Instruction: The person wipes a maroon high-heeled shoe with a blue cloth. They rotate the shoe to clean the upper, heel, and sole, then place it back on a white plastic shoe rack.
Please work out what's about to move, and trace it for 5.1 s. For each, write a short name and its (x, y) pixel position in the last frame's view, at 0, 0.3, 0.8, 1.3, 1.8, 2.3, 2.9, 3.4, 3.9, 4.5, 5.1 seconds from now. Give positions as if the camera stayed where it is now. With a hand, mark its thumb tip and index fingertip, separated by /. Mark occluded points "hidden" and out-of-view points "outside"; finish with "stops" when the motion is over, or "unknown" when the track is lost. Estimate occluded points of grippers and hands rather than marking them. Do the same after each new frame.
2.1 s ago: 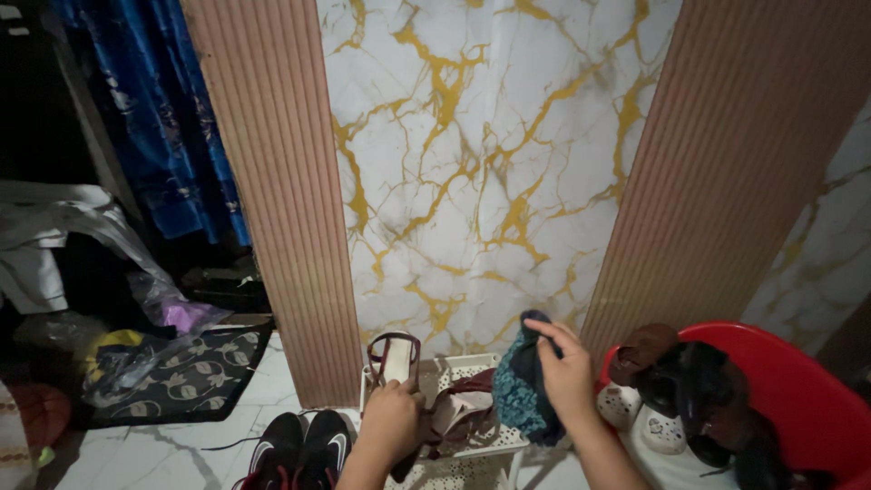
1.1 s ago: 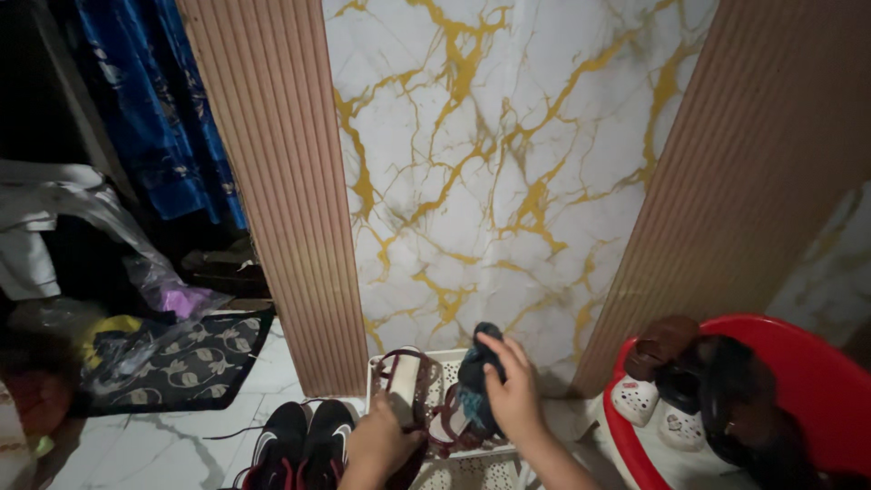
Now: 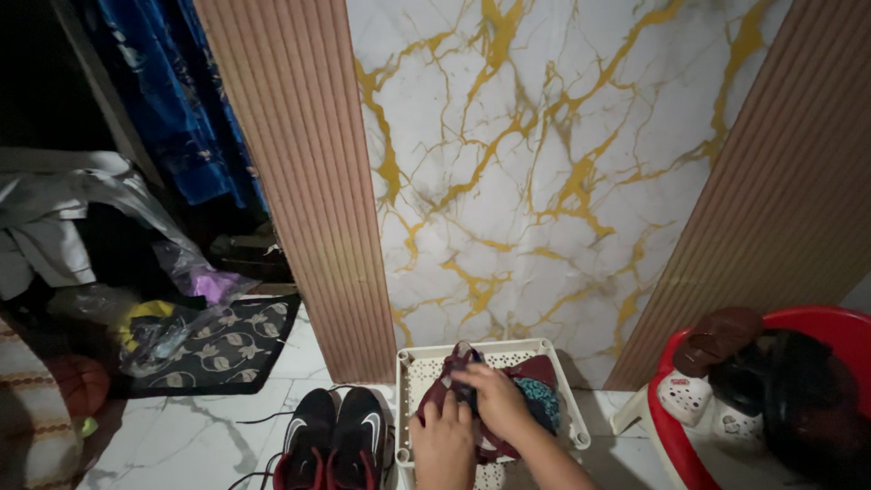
maroon high-heeled shoe: (442, 395) (442, 396) (443, 397) (441, 396) (443, 393) (437, 371) (488, 380) (482, 375) (475, 381) (501, 362) (461, 363)
blue patterned cloth: (531, 399) (530, 399) (533, 397) (531, 398) (513, 387) (551, 384) (529, 422) (523, 432) (515, 440) (543, 422) (513, 423)
left hand: (464, 426)/(459, 404) (467, 427)/(460, 409) (467, 425)/(463, 402) (467, 434)/(463, 408) (463, 437)/(439, 400) (421, 378)/(422, 385) (466, 376)/(482, 391) (457, 373)/(469, 398) (440, 367)/(471, 393) (471, 343)/(487, 374) (430, 348)/(451, 372)
right hand: (482, 390)/(458, 374) (487, 393)/(463, 376) (484, 399)/(461, 386) (486, 388)/(466, 368) (520, 370)/(500, 346) (557, 350)/(546, 322) (530, 372)/(505, 340) (523, 400)/(484, 378) (521, 405)/(480, 375) (540, 358)/(511, 327) (493, 378)/(480, 356)

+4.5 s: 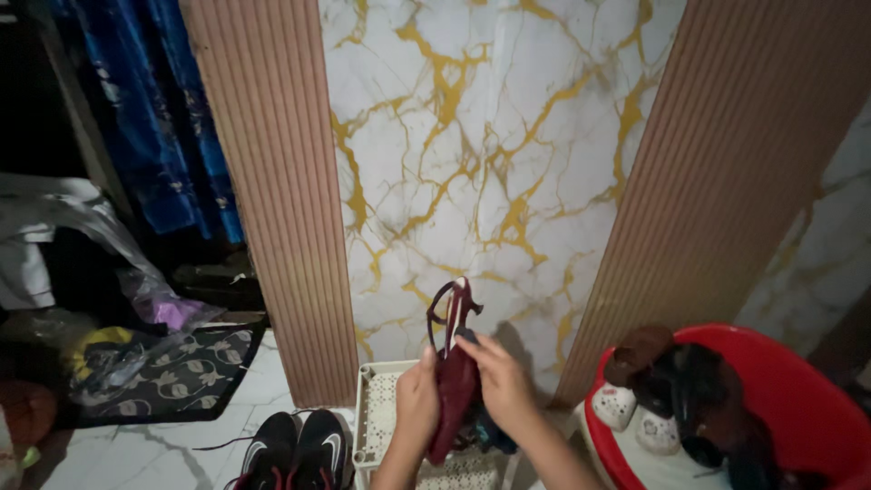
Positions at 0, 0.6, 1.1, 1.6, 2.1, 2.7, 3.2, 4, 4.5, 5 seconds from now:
maroon high-heeled shoe: (453, 370) (419, 373) (432, 372) (422, 374) (439, 381) (442, 391) (453, 397) (460, 400) (456, 400) (444, 396)
blue patterned cloth: (486, 419) (460, 421) (460, 416) (452, 427) (469, 417) (473, 428) (484, 431) (489, 425) (489, 424) (474, 432)
left hand: (427, 353)/(441, 382) (392, 358)/(410, 381) (403, 360)/(417, 386) (398, 357)/(411, 384) (438, 376)/(417, 390) (436, 376)/(423, 392) (448, 395)/(425, 406) (449, 407)/(426, 416) (447, 403)/(426, 413) (439, 395)/(415, 404)
right hand: (485, 365)/(461, 338) (445, 382)/(434, 363) (451, 361)/(440, 346) (439, 386)/(428, 376) (459, 361)/(454, 349) (453, 373)/(447, 362) (465, 356)/(465, 346) (478, 350)/(482, 341) (474, 357)/(476, 347) (458, 366)/(462, 357)

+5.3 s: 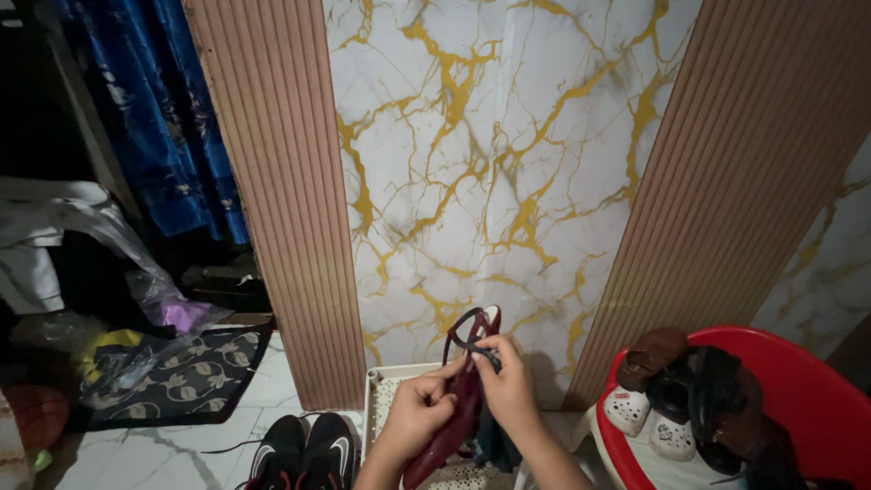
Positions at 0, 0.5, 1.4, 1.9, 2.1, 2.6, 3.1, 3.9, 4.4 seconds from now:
maroon high-heeled shoe: (460, 399) (451, 398) (443, 386) (439, 382) (442, 384) (423, 374) (436, 359) (437, 383) (434, 390)
blue patterned cloth: (491, 429) (481, 442) (468, 417) (469, 424) (474, 424) (487, 385) (478, 403) (491, 390) (492, 393)
left hand: (452, 401)/(428, 411) (447, 396)/(424, 406) (433, 381)/(418, 398) (429, 377)/(412, 396) (435, 379)/(418, 396) (402, 353)/(418, 341) (426, 368)/(442, 341) (485, 418)/(481, 373) (487, 428)/(479, 388)
right hand: (478, 357)/(481, 347) (464, 367)/(466, 357) (471, 370)/(455, 363) (470, 375)/(450, 362) (473, 366)/(460, 349) (503, 340)/(496, 324) (473, 364)/(458, 338) (492, 354)/(472, 331) (504, 351)/(485, 325)

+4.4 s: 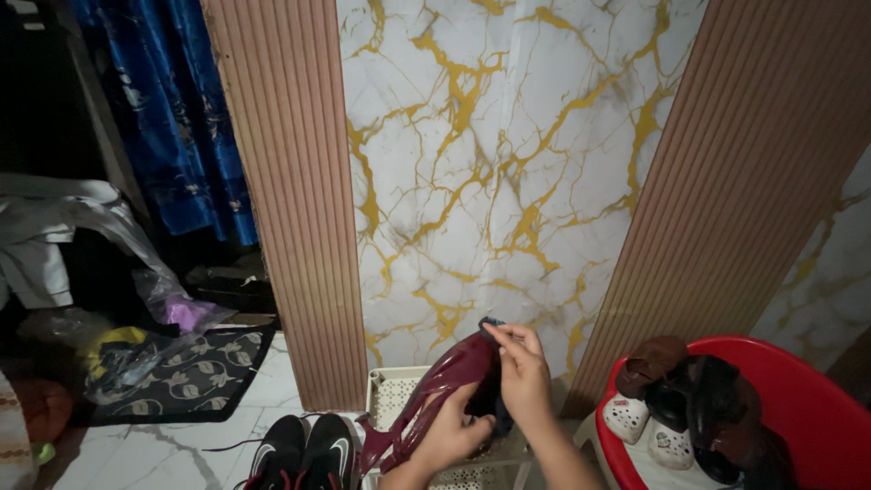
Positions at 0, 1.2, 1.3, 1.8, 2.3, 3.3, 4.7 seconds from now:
maroon high-heeled shoe: (435, 388) (450, 358) (452, 355) (457, 359) (453, 358) (413, 346) (397, 341)
blue patterned cloth: (493, 392) (475, 396) (474, 395) (485, 396) (476, 402) (442, 407) (424, 406)
left hand: (488, 426)/(480, 387) (421, 394)/(441, 355) (414, 385)/(414, 375) (413, 385)/(454, 332) (398, 379)/(443, 327) (370, 370)/(391, 314) (348, 361)/(369, 311)
right hand: (506, 351)/(487, 325) (493, 358)/(485, 331) (492, 363)/(482, 336) (499, 346)/(494, 319) (491, 355)/(486, 330) (445, 389)/(448, 370) (435, 414)/(418, 398)

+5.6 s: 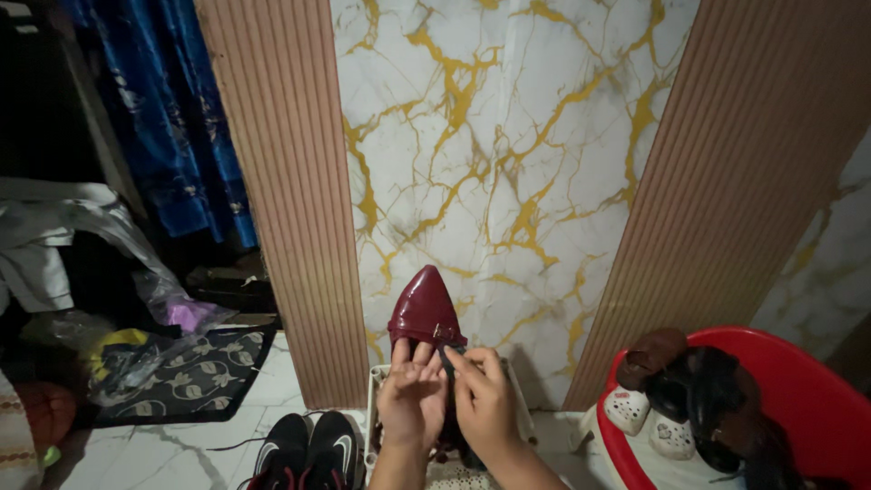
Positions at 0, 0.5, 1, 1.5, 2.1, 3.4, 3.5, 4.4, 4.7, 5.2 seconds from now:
maroon high-heeled shoe: (426, 338) (427, 340) (407, 340) (391, 343) (404, 346) (433, 351) (432, 350) (444, 358) stops
blue patterned cloth: (456, 415) (453, 406) (451, 410) (435, 425) (441, 435) (502, 416) (510, 410) (524, 417) (523, 417) (521, 426)
left hand: (416, 378)/(414, 332) (435, 378)/(427, 355) (366, 371)/(383, 314) (339, 362)/(362, 312) (359, 364)/(379, 318) (446, 368)/(429, 329) (442, 366)/(427, 330) (458, 375)/(445, 329) (456, 373)/(440, 325) (462, 375)/(450, 341)
right hand: (461, 373)/(449, 349) (461, 375)/(448, 343) (461, 376)/(450, 352) (442, 407)/(426, 391) (443, 396)/(440, 367) (483, 357)/(498, 345) (494, 349)/(508, 339) (499, 369)/(504, 351) (491, 365)/(510, 352) (492, 362)/(509, 348)

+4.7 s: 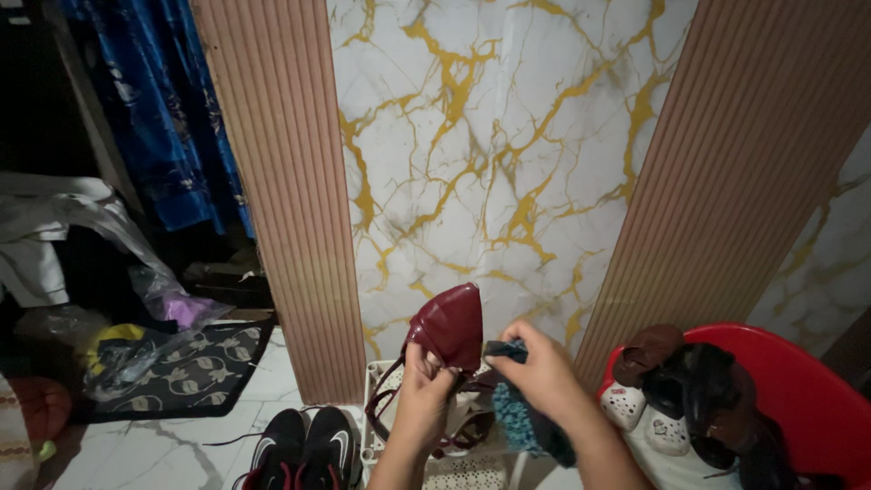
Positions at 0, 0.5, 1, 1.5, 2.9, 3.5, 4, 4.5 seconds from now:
maroon high-heeled shoe: (441, 350) (440, 352) (432, 359) (437, 369) (414, 391) (408, 394) (416, 398) (415, 369)
blue patterned cloth: (521, 411) (520, 420) (483, 369) (497, 358) (473, 368) (476, 376) stops
left hand: (456, 367)/(440, 320) (461, 370)/(449, 335) (475, 376)/(458, 368) (487, 392)/(473, 372) (441, 375)/(435, 358) (428, 379)/(423, 359) (436, 388)/(431, 365) (455, 389)/(445, 361)
right hand: (490, 360)/(509, 347) (491, 357)/(507, 342) (480, 354)/(485, 342) (492, 341)/(501, 329) (471, 380)/(449, 366) (467, 385)/(451, 372) (479, 374)/(457, 355) (493, 359)/(472, 332)

